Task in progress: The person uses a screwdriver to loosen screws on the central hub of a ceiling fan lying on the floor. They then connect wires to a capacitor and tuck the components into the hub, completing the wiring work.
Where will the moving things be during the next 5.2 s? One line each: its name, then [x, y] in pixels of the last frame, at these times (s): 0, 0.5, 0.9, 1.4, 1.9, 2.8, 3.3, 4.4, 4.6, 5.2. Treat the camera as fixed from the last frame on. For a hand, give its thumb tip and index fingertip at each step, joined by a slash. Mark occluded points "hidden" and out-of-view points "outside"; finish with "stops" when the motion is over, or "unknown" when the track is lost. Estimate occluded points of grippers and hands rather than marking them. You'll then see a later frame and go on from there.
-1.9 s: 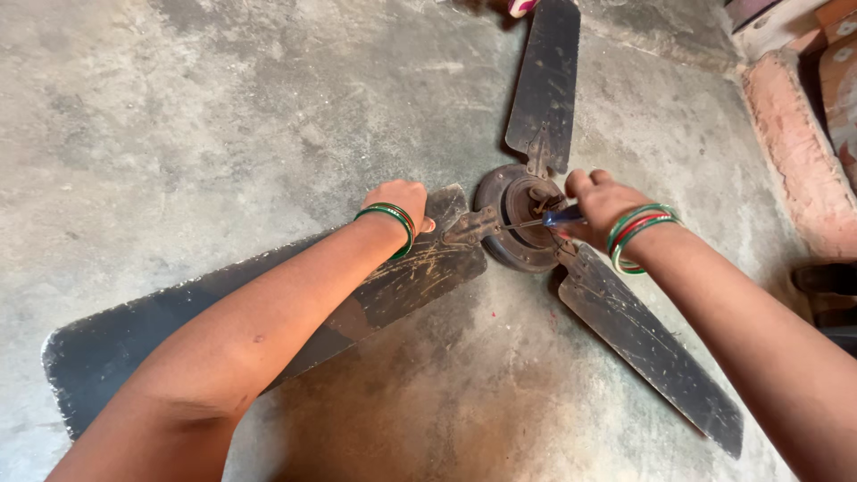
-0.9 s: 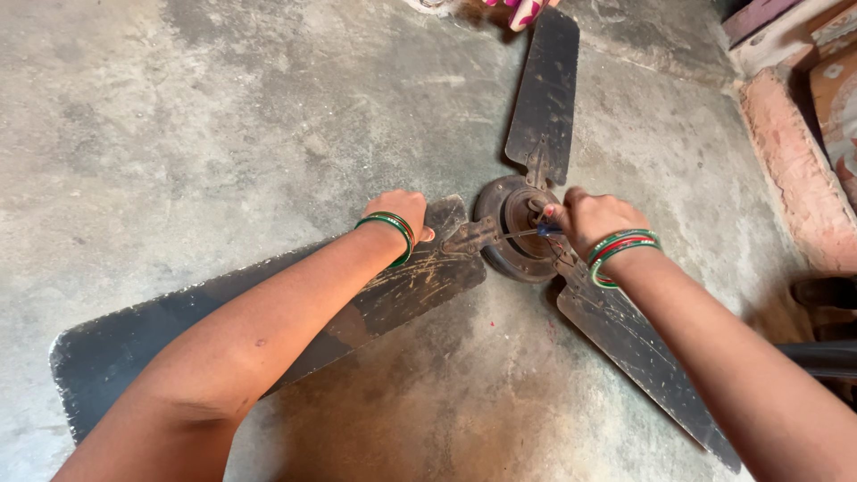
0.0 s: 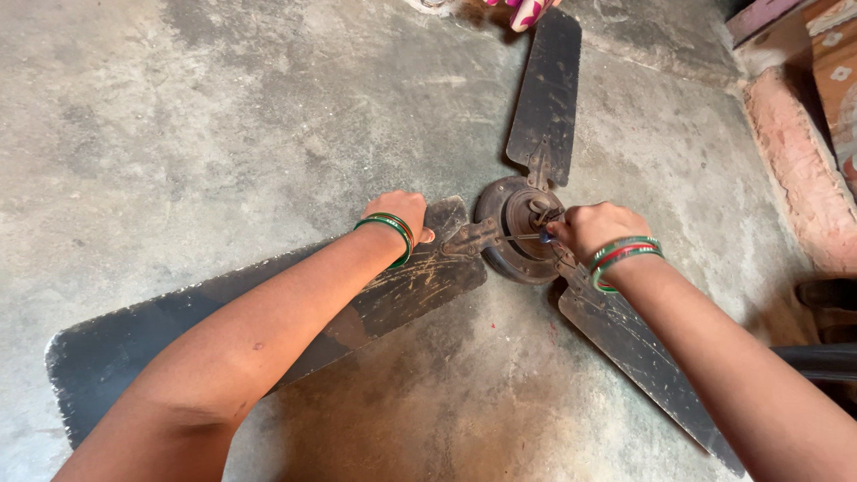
right hand: [554, 231]/[571, 232] [553, 232]/[569, 231] [558, 240]/[559, 219] [557, 248]/[548, 225] [561, 248]/[553, 225] [547, 234]/[560, 251] [553, 244]/[559, 239] [553, 240]/[554, 230] [541, 240]/[560, 247] [548, 241]/[562, 233]

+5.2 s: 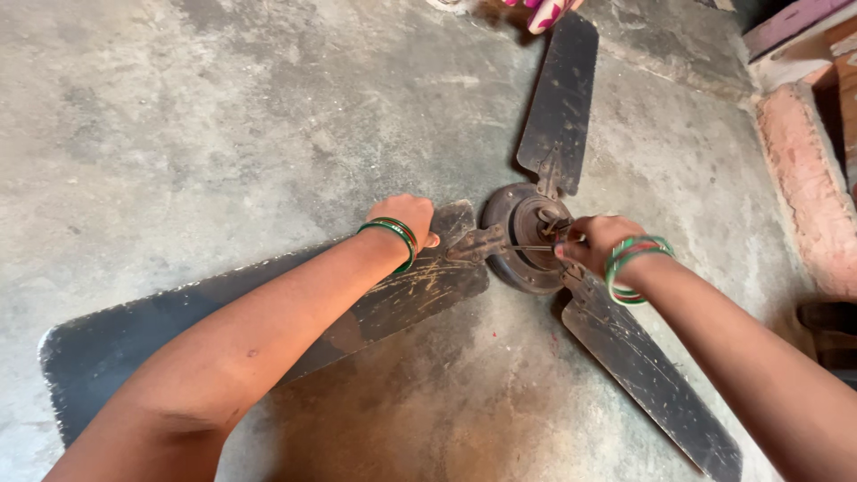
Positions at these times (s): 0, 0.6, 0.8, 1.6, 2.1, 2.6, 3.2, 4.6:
blue-handled screwdriver: [556, 248] [544, 244] [538, 248] [540, 243] [529, 256] hidden hidden [538, 245]
left hand: [436, 243]/[413, 230] [436, 243]/[415, 227] [437, 243]/[416, 226] [439, 244]/[421, 226] [439, 246]/[420, 230] [444, 244]/[426, 227] [441, 242]/[422, 225] [462, 307]/[490, 249]
right hand: [558, 251]/[572, 244] [544, 248]/[565, 240] [562, 261]/[561, 242] [542, 247]/[569, 236] [552, 275]/[552, 263] [533, 261]/[538, 268] [540, 250]/[558, 240] [567, 258]/[552, 234]

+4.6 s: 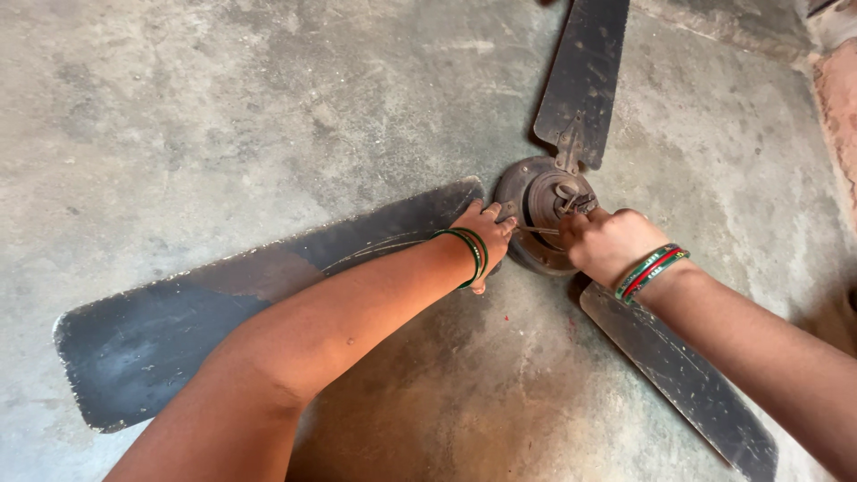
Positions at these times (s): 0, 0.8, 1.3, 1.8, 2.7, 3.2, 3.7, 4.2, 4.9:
blue-handled screwdriver: [556, 232] [555, 229] [563, 243] [559, 237] [556, 233] [549, 228] [548, 249] [557, 238] [560, 239]
left hand: [474, 293]/[506, 233] [478, 297]/[488, 243] [479, 292]/[514, 235] [467, 293]/[508, 231] [474, 298]/[509, 227] [471, 309]/[506, 225] [469, 307]/[499, 227] [482, 307]/[506, 225] [477, 302]/[504, 220]
right hand: [588, 246]/[572, 219] [582, 250]/[588, 251] [566, 253]/[586, 244] [590, 250]/[585, 247] [582, 251]/[587, 255] [557, 238]/[572, 226] [570, 263]/[572, 262] [559, 246]/[581, 252] [550, 254]/[571, 238]

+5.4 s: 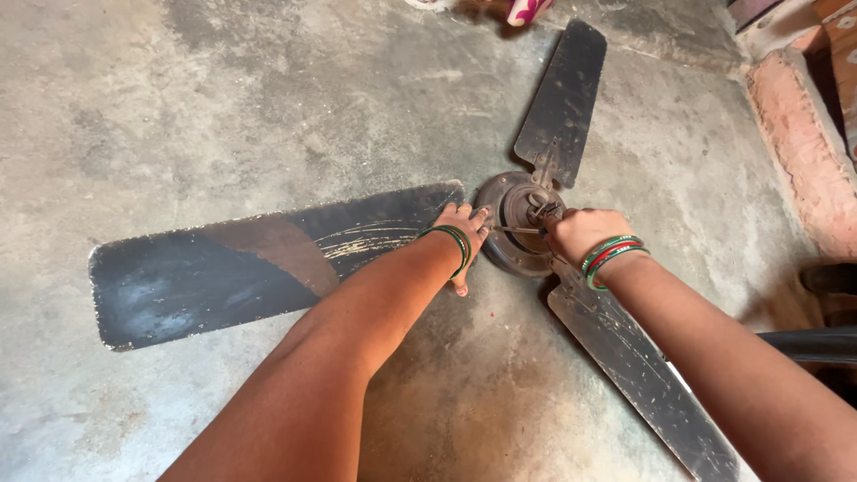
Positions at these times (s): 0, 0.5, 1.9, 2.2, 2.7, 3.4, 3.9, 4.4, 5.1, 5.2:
dark three-blade ceiling fan: [520, 222] [520, 221] [522, 218] [522, 216] [520, 200] [527, 210] [525, 199] [559, 214] [623, 225] [623, 225]
blue-handled screwdriver: [541, 230] [528, 226] [537, 226] [531, 218] [524, 191] [541, 213] [520, 191] [618, 274] [695, 289] [708, 291]
left hand: [457, 298]/[482, 228] [457, 297]/[485, 227] [464, 295]/[480, 223] [460, 295]/[481, 225] [467, 295]/[482, 218] [463, 294]/[484, 223] [470, 296]/[483, 222] [488, 281]/[492, 224] [550, 331]/[589, 280] [555, 334]/[590, 282]
right hand: [555, 238]/[557, 235] [551, 241]/[542, 222] [547, 232]/[545, 226] [545, 233]/[550, 227] [544, 236]/[550, 235] [554, 235]/[559, 233] [541, 242]/[544, 241] [560, 282]/[571, 288] [561, 286]/[566, 277] [570, 283]/[576, 275]

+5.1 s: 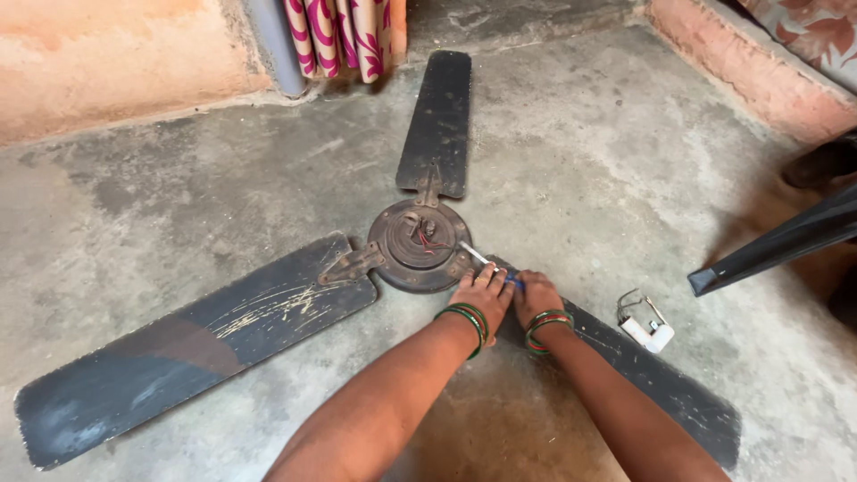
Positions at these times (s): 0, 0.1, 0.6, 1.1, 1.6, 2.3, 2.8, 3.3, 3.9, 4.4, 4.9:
blue-handled screwdriver: [498, 270] [519, 265] [547, 254] [547, 274] stops
clean white capacitor with wire leads: [660, 337] [660, 337] [660, 337] [626, 302] [592, 266] [500, 230] [431, 302] [415, 334] stops
left hand: [490, 342]/[511, 279] [496, 343]/[515, 280] [515, 318]/[548, 288] [541, 330]/[582, 299] [564, 254]/[561, 238] [468, 205]/[477, 205] [398, 277]/[407, 276] [418, 295]/[414, 295] [394, 259]/[398, 263] [399, 257]/[403, 266] [402, 263]/[400, 270]
right hand: [516, 289]/[519, 278] [526, 282]/[531, 272] [542, 285]/[541, 275] [622, 323]/[642, 319] [597, 253]/[590, 245] [513, 204]/[502, 208] [456, 272]/[448, 279] [437, 260]/[442, 247] [412, 262]/[408, 260] [436, 255]/[432, 258] [419, 220]/[418, 220]

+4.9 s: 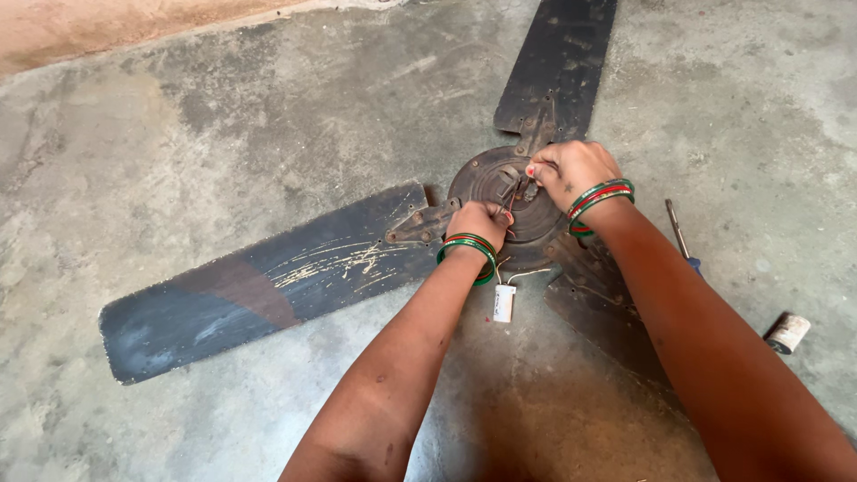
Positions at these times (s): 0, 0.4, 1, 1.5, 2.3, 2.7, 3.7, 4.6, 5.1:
clean white capacitor with wire leads: [503, 303] [503, 303] [503, 303] [503, 303] [503, 303] [518, 302] [498, 276] [509, 266] [507, 267]
left hand: [508, 214]/[505, 222] [507, 214]/[503, 220] [524, 247]/[525, 249] [522, 230]/[511, 244] [485, 215]/[488, 210] [519, 265]/[517, 256] [496, 244]/[497, 234] [519, 212]/[523, 202] [520, 212]/[525, 204]
right hand: [534, 168]/[534, 167] [564, 204]/[563, 205] [562, 186]/[566, 185] [550, 241]/[551, 226] [579, 195]/[579, 188] [545, 259]/[551, 249] [519, 243]/[516, 230] [532, 212]/[552, 181] [534, 214]/[554, 184]

